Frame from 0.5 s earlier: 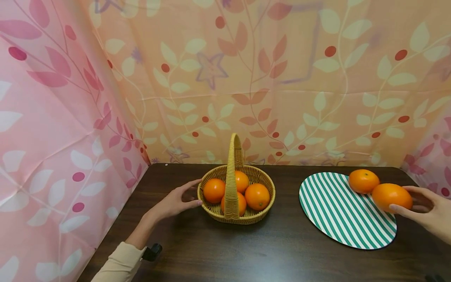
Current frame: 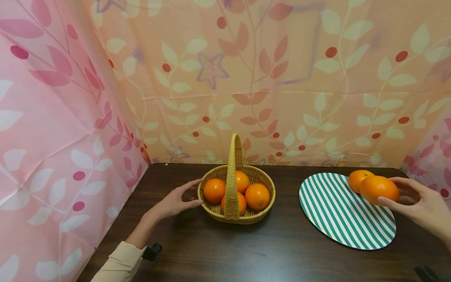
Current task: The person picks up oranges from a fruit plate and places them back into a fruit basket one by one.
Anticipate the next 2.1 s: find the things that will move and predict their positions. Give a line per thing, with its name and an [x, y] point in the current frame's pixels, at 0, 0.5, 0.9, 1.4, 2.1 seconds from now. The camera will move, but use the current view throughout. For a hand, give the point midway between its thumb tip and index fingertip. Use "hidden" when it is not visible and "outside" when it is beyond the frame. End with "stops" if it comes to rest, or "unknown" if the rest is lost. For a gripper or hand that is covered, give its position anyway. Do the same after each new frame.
orange: [379, 190] [347, 180] [326, 179] [304, 174] [273, 170]
right hand: [387, 190] [355, 181] [331, 179] [309, 174] [277, 170]

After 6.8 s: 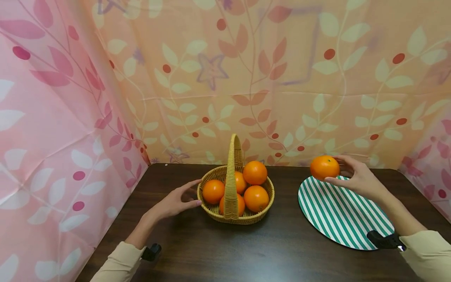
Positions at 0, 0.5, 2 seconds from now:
orange with green stem: [325, 168] [297, 175] [254, 196]
right hand: [329, 170] [301, 177] [257, 198]

